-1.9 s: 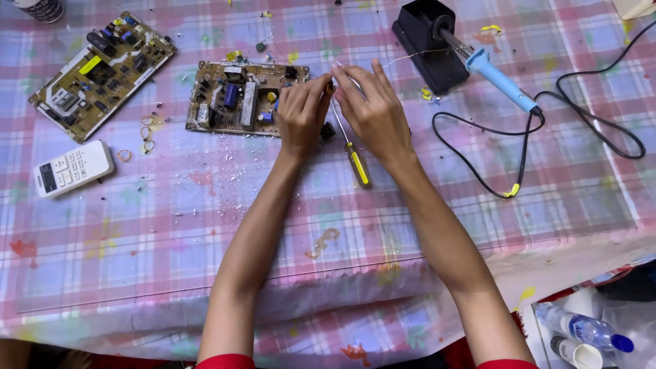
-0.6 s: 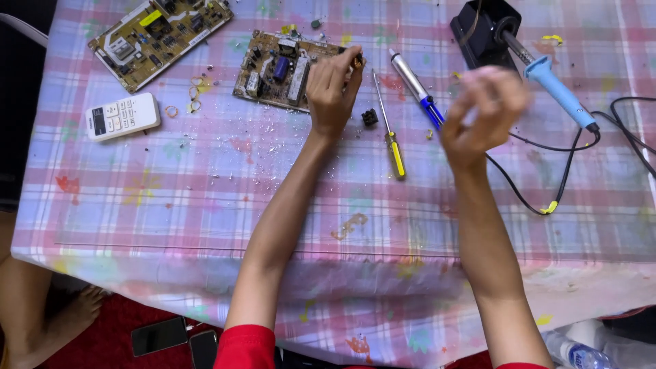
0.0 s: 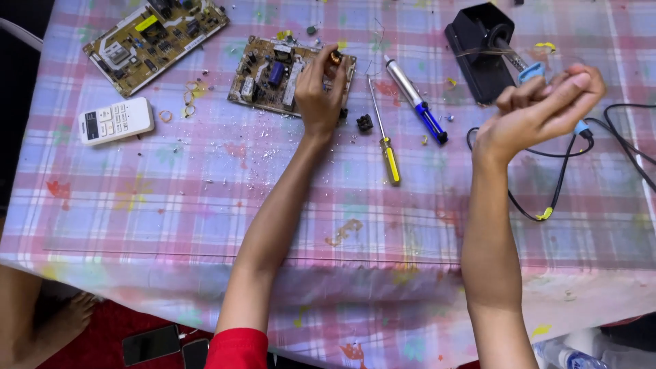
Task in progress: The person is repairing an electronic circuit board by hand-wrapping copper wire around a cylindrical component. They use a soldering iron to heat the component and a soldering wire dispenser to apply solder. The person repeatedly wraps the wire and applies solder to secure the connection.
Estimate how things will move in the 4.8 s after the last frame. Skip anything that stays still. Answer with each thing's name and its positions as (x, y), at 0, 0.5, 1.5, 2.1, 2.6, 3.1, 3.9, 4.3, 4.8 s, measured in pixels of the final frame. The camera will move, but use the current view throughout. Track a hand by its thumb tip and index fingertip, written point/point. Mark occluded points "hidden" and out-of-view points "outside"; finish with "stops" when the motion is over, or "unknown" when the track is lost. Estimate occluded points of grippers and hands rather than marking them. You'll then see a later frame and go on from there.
small black copper-wound coil: (335, 57) (346, 64) (357, 65) (386, 77) (390, 84) stops
thin copper wire strand: (482, 52) (360, 27) hidden (412, 57) (415, 59) (407, 51) (401, 38) hidden hidden
left hand: (347, 64)/(336, 49) (354, 69)/(345, 54) (367, 72)/(362, 51) (388, 85)/(386, 72) (393, 93)/(389, 77) (389, 88)/(382, 81) (385, 85)/(381, 78) (380, 86)/(377, 78) (376, 84)/(381, 77)
right hand: (584, 82)/(568, 80) (514, 76)/(525, 52) (361, 118)/(364, 104) (386, 89)/(387, 88) (394, 87)/(399, 82) (392, 90)/(393, 90) (382, 98)/(385, 95) (376, 102)/(385, 107) (376, 101)/(386, 112)

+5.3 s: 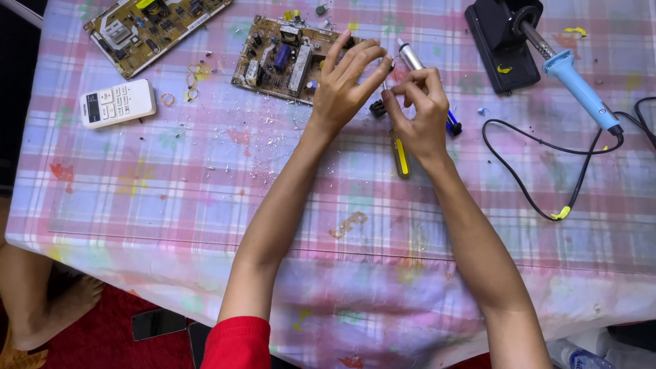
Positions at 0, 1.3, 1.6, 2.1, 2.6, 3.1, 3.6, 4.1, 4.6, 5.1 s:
small black copper-wound coil: (391, 65) (353, 42) (352, 42) (354, 45) (390, 72) (389, 70) (366, 53) (335, 38) (317, 36) (310, 33)
thin copper wire strand: hidden (390, 36) (369, 35) (344, 91) (418, 62) (419, 67) (334, 109) (351, 104) (344, 88) (406, 60)
left hand: (380, 60)/(389, 60) (360, 48)/(350, 32) (360, 47)/(350, 33) (360, 50)/(353, 38) (379, 64)/(389, 64) (388, 71)/(391, 63) (375, 59)/(366, 44) (345, 43)/(331, 37) (326, 39)/(313, 35) (318, 37)/(305, 31)
right hand: (382, 91)/(391, 99) (399, 97)/(393, 110) (366, 118)/(363, 124) (362, 121)/(364, 116) (376, 94)/(376, 107) (407, 80)/(387, 91) (435, 65)/(440, 78) (466, 55)/(469, 36) (446, 81)/(448, 37) (506, 82)/(497, 84)

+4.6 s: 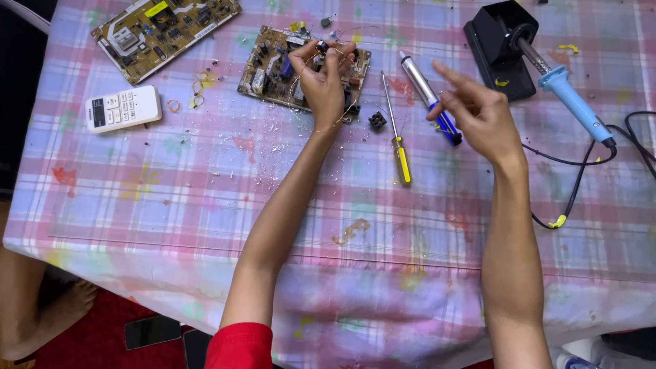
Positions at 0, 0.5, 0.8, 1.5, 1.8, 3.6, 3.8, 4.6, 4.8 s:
small black copper-wound coil: (322, 47) (316, 44) (313, 41) (388, 74) (367, 57) (355, 53) (373, 57) (337, 46) (328, 44)
thin copper wire strand: (348, 97) (409, 72) (445, 58) (450, 43) hidden hidden hidden (498, 60) (493, 68)
left hand: (331, 51)/(318, 46) (324, 48)/(310, 42) (323, 47)/(311, 40) (388, 72)/(388, 65) (376, 64)/(368, 50) (360, 60)/(355, 48) (376, 69)/(373, 55) (345, 50)/(335, 35) (336, 49)/(326, 37)
right hand: (447, 92)/(450, 51) (506, 94)/(496, 97) (525, 70)/(507, 86) (422, 90)/(422, 72) (486, 93)/(473, 98) unknown

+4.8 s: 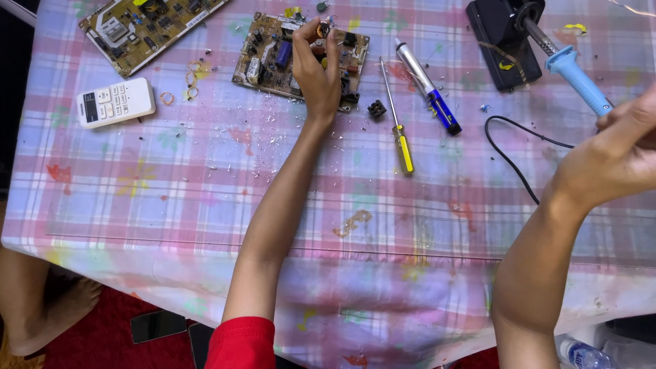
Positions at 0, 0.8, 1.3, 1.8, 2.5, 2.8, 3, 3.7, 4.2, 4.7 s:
small black copper-wound coil: (324, 30) (369, 46) (375, 46) (390, 64) (383, 53) (396, 69) (400, 77) (403, 82) stops
thin copper wire strand: (497, 49) (495, 40) (494, 35) (481, 56) (483, 50) (480, 54) (480, 54) (477, 55) stops
left hand: (332, 35)/(321, 23) (374, 50)/(364, 39) (378, 54)/(375, 46) (393, 76)/(387, 62) (387, 68)/(382, 45) (397, 81)/(397, 60) (400, 88)/(405, 68) (402, 93)/(410, 75) (400, 92)/(407, 74) (399, 83)/(403, 77)
right hand: outside/(612, 115) (398, 106)/(385, 92) (395, 82)/(393, 74) (398, 84)/(395, 80) (402, 84)/(399, 69) (414, 79)/(414, 68) (410, 81)/(412, 77) (413, 84)/(412, 84) (410, 84)/(410, 88) (407, 87)/(405, 82)

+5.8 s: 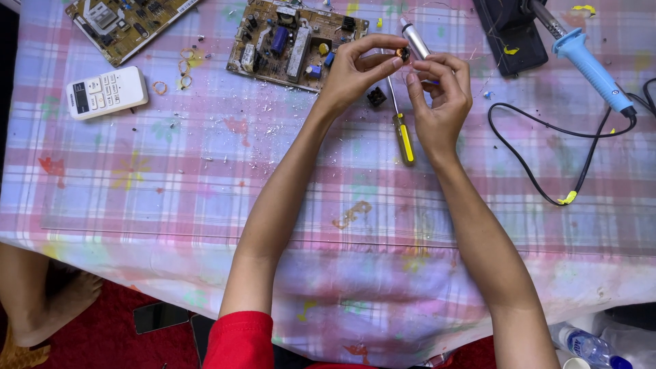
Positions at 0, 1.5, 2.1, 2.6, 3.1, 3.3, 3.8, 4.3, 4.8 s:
small black copper-wound coil: (403, 53) (402, 62) (404, 66) (406, 61) (406, 69) (404, 71) (405, 74) (406, 82) (402, 71)
thin copper wire strand: (482, 41) (455, 26) (477, 54) (478, 56) (483, 46) (482, 46) (482, 46) (480, 56) (478, 57)
left hand: (403, 65)/(406, 44) (404, 72)/(407, 47) (405, 78)/(404, 51) (408, 73)/(401, 45) (409, 82)/(402, 54) (409, 83)/(401, 56) (409, 85)/(401, 61) (409, 91)/(406, 70) (406, 83)/(396, 56)
right hand: (412, 71)/(416, 62) (426, 68)/(423, 64) (413, 75)/(410, 63) (409, 75)/(412, 71) (412, 78)/(414, 77) (411, 79)/(414, 76) (414, 78)/(415, 81) (414, 91)/(415, 92) (411, 81)/(413, 81)

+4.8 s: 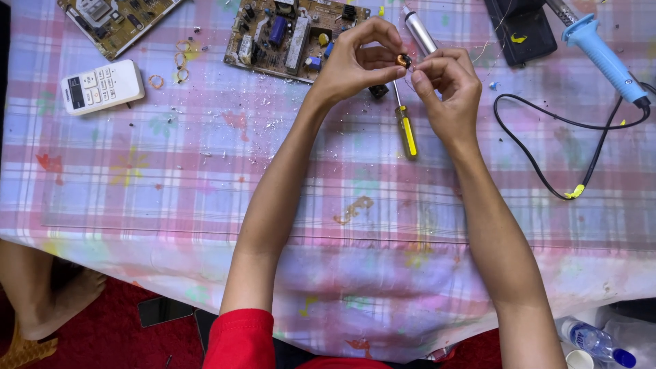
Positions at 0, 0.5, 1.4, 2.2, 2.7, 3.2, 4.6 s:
small black copper-wound coil: (404, 62) (408, 74) (400, 58) (404, 68) (401, 67) (399, 66) (403, 76)
left hand: (408, 74)/(398, 46) (409, 84)/(399, 59) (401, 72)/(397, 46) (406, 79)/(405, 56) (399, 76)/(402, 58) (395, 74)/(401, 58) (406, 83)/(400, 60)
right hand: (414, 72)/(416, 72) (415, 84)/(415, 92) (410, 83)/(414, 78) (428, 67)/(432, 67) (432, 76)/(417, 67) (430, 75)/(416, 67) (419, 75)/(413, 71)

